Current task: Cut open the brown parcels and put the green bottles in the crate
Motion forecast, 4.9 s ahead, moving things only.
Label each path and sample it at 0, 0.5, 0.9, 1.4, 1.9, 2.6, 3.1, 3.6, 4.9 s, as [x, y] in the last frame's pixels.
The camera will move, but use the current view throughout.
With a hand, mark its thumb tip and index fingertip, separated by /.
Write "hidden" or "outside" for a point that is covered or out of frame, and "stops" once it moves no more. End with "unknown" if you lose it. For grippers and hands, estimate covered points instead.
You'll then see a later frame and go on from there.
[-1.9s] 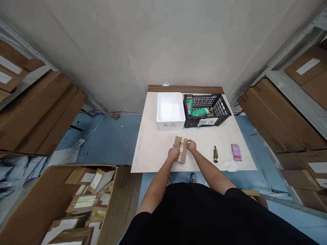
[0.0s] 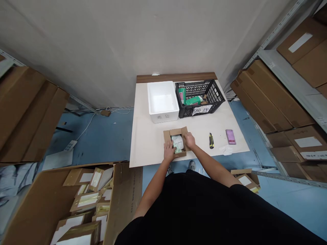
small brown cardboard parcel: [177, 143] [172, 140] [162, 141] [163, 141] [163, 140] [161, 142] [158, 142] [161, 141] [159, 138]
green and white product box: [177, 146] [177, 146] [165, 147] [163, 145] [163, 143] [157, 134] [158, 133] [169, 128] [191, 136]
white packing paper: [177, 140] [177, 140] [164, 143] [164, 140] stops
left hand: [178, 157]/[176, 150] [172, 154]/[172, 153] [164, 154]/[164, 154] [164, 154]/[164, 155] [164, 155]/[163, 154] [160, 153]/[162, 154] [161, 148]/[162, 138] [163, 141]/[161, 133] [191, 140]/[193, 133]
right hand: [184, 139]/[183, 138] [175, 136]/[170, 128] [158, 138]/[155, 137] [161, 134]/[159, 134] [162, 142]/[158, 135] [157, 133]/[152, 125] [158, 134]/[156, 125] [171, 129]/[167, 119] [191, 141]/[191, 130]

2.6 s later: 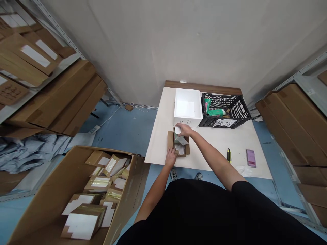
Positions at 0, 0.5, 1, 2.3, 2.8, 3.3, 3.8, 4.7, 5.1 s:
green and white product box: [178, 136] [179, 135] [191, 133] [209, 146] stops
left hand: [176, 155]/[177, 156] [179, 150]/[182, 141] [182, 144]/[182, 136] [209, 150]/[212, 143] [210, 147]/[211, 143] [209, 147]/[213, 140] [208, 135]/[206, 129] [209, 142]/[210, 136] [210, 149]/[210, 137]
right hand: [179, 135]/[175, 126] [181, 136]/[179, 127] [194, 134]/[192, 124] [208, 151]/[210, 140] [207, 150]/[209, 141] [207, 148]/[209, 139] [210, 147]/[212, 140] [215, 144]/[214, 140] [208, 146]/[209, 141]

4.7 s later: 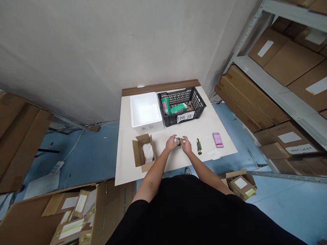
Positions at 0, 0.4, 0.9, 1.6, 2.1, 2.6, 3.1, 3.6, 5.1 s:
pale green bottle: hidden [177, 142] [179, 137] [178, 118] [179, 117] [174, 116] [176, 117] [176, 123] [176, 134]
left hand: [176, 142]/[177, 135] [178, 148]/[176, 136] [180, 148]/[177, 138] [186, 114]/[169, 93] [181, 112]/[165, 93] [181, 111]/[162, 95] [179, 110]/[164, 93] [178, 111]/[176, 105] [175, 128]/[171, 122]
right hand: [182, 141]/[181, 137] [177, 145]/[177, 140] [178, 135]/[181, 129] [181, 116]/[181, 99] [177, 128]/[184, 105] [174, 131]/[182, 107] [175, 131]/[181, 108] [176, 136]/[180, 116] [180, 140]/[182, 143]

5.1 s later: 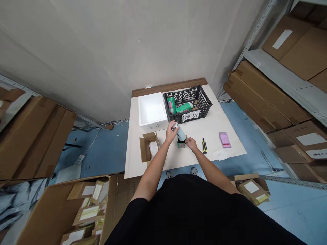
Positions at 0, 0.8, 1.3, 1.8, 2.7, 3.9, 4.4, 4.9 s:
green and white product box: [182, 143] [182, 141] [179, 141] [180, 142] [181, 140] [177, 103] [171, 105] [171, 105]
left hand: [179, 127]/[175, 121] [182, 142]/[181, 136] [179, 140]/[178, 138] [177, 142]/[178, 137] [178, 142]/[177, 135] [178, 105]/[172, 98] [165, 110]/[161, 103] [146, 148]/[147, 142]
right hand: [185, 139]/[186, 142] [184, 140]/[185, 143] [183, 143]/[182, 140] [183, 146]/[182, 141] [182, 144]/[183, 137] [182, 102]/[181, 96] [173, 109]/[173, 102] [148, 141]/[145, 134]

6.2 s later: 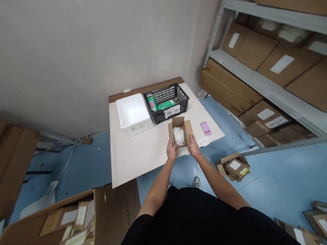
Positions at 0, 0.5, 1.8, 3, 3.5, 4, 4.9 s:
small brown cardboard parcel: [179, 133] [254, 143] hidden hidden hidden hidden hidden
taped brown parcel with white label: hidden hidden hidden outside outside outside [66, 231]
white packing paper: [178, 135] [245, 143] hidden hidden hidden hidden hidden
left hand: [178, 148]/[179, 147] [240, 152]/[243, 152] [190, 136]/[191, 129] [77, 228]/[64, 229] outside outside [80, 236]/outside
right hand: [188, 146]/[185, 146] [253, 159]/[250, 156] [205, 136]/[204, 130] [83, 205]/[70, 208] outside outside [89, 215]/[75, 213]

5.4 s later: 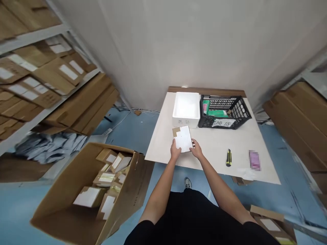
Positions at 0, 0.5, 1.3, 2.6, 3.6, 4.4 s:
yellow and black utility knife: [228, 158] [228, 158] [228, 158] [203, 139] [202, 139] hidden
taped brown parcel with white label: [182, 139] [193, 145] [198, 139] [204, 145] stops
left hand: [180, 149]/[174, 138] [189, 154]/[187, 144] [195, 146]/[197, 133] [202, 151]/[200, 138] stops
right hand: [191, 148]/[191, 139] [199, 155]/[200, 148] [208, 147]/[210, 140] [203, 142]/[202, 135] [204, 144]/[203, 136] [208, 156]/[207, 148]

